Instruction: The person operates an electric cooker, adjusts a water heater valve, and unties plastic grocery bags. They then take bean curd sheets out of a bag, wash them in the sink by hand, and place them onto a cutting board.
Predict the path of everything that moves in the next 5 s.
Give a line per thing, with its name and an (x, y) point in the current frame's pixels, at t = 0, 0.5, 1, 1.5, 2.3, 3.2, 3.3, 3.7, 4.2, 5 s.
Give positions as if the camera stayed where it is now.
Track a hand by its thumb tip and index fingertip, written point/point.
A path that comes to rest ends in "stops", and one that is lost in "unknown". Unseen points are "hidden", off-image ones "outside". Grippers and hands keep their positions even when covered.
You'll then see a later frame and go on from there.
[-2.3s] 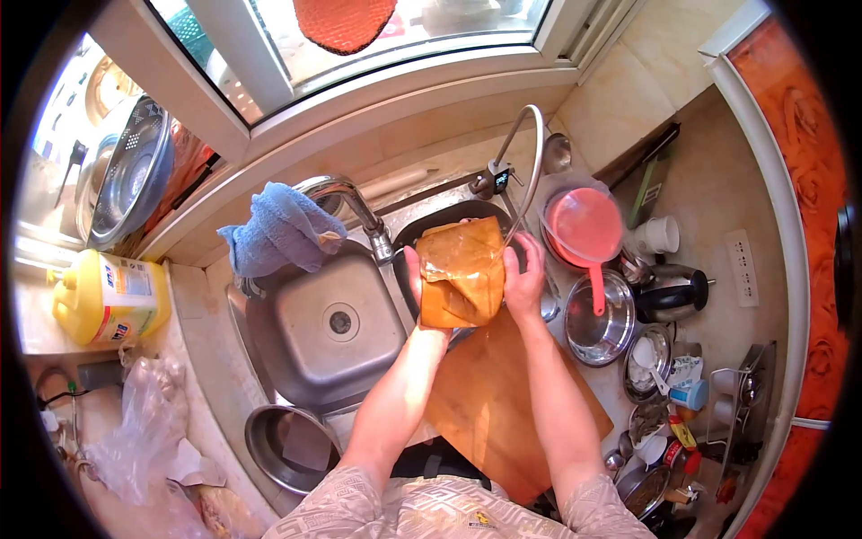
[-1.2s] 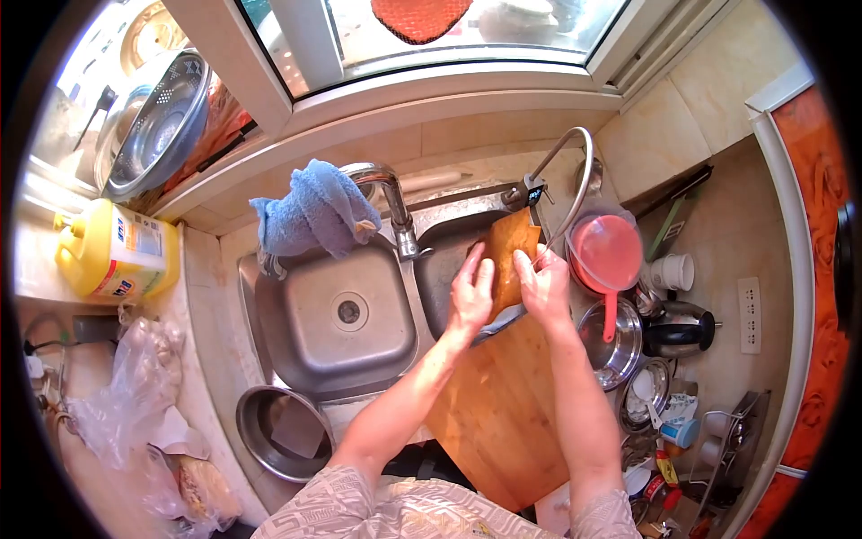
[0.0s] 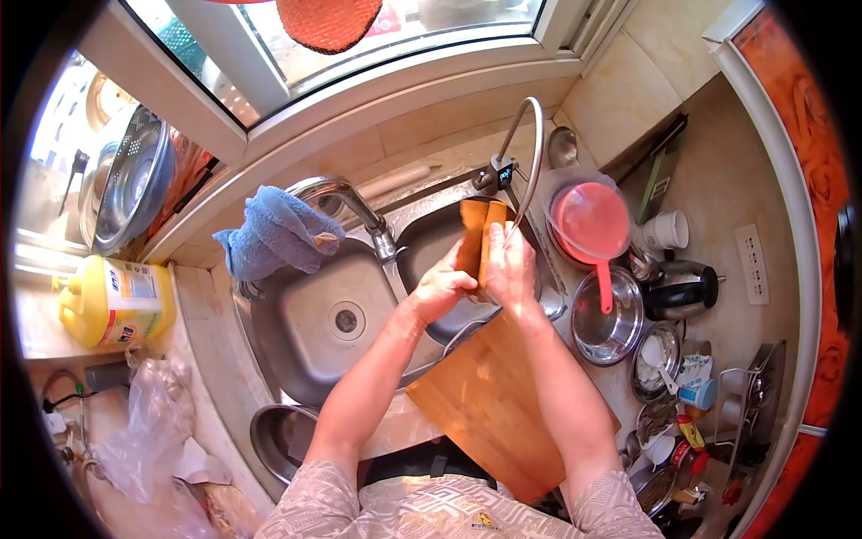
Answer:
orange-brown bean curd sheets: (481, 240) (471, 243) (451, 254) (456, 261) (470, 266) (468, 267) (468, 267) (461, 269) (458, 288) (480, 268)
left hand: (473, 282)/(481, 233) (468, 241)/(481, 229) (446, 249)/(453, 238) (447, 252)/(455, 243) (449, 251)/(450, 243) (533, 397)/(545, 378) (516, 363)/(525, 341) (536, 360)/(541, 336) (422, 245)/(465, 253) (482, 237)/(487, 232)
right hand: (497, 224)/(496, 236) (481, 237)/(485, 227) (484, 337)/(519, 311) (473, 348)/(482, 331) (488, 253)/(471, 248) (489, 245)/(471, 243) (490, 244)/(471, 241) (487, 246)/(463, 245) (486, 272)/(468, 271) (484, 268)/(474, 264)

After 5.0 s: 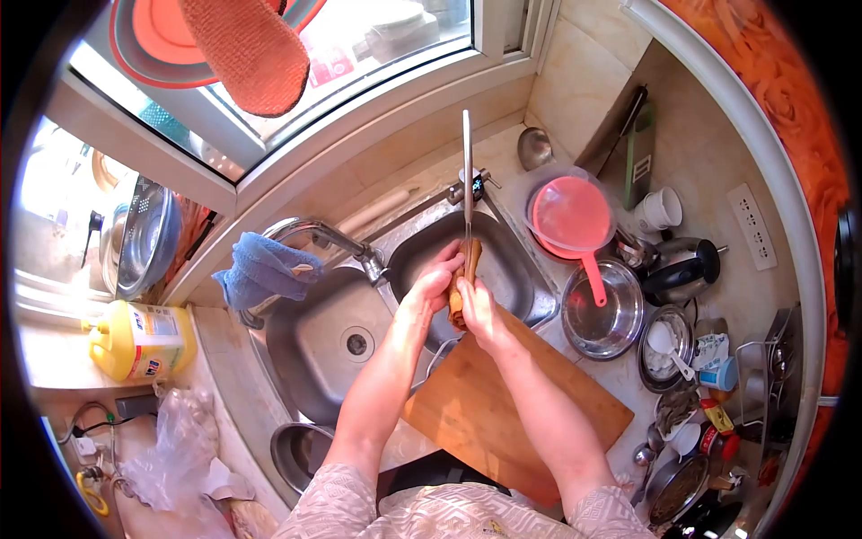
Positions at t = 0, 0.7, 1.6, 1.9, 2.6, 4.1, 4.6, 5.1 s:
orange-brown bean curd sheets: (463, 279) (455, 285) (468, 279) (459, 294) (456, 263) (426, 309) (352, 351) (437, 374)
left hand: (461, 249)/(469, 244) (458, 240)/(472, 235) (463, 246)/(465, 262) (451, 256)/(459, 272) (453, 259)/(447, 233) (415, 296)/(423, 293) (334, 319)/(332, 325) (392, 343)/(395, 335)
right hand: (463, 278)/(457, 275) (456, 292)/(441, 296) (463, 262)/(472, 275) (458, 274)/(468, 288) (462, 264)/(444, 259) (459, 232)/(461, 231) (349, 328)/(363, 324) (441, 364)/(445, 357)

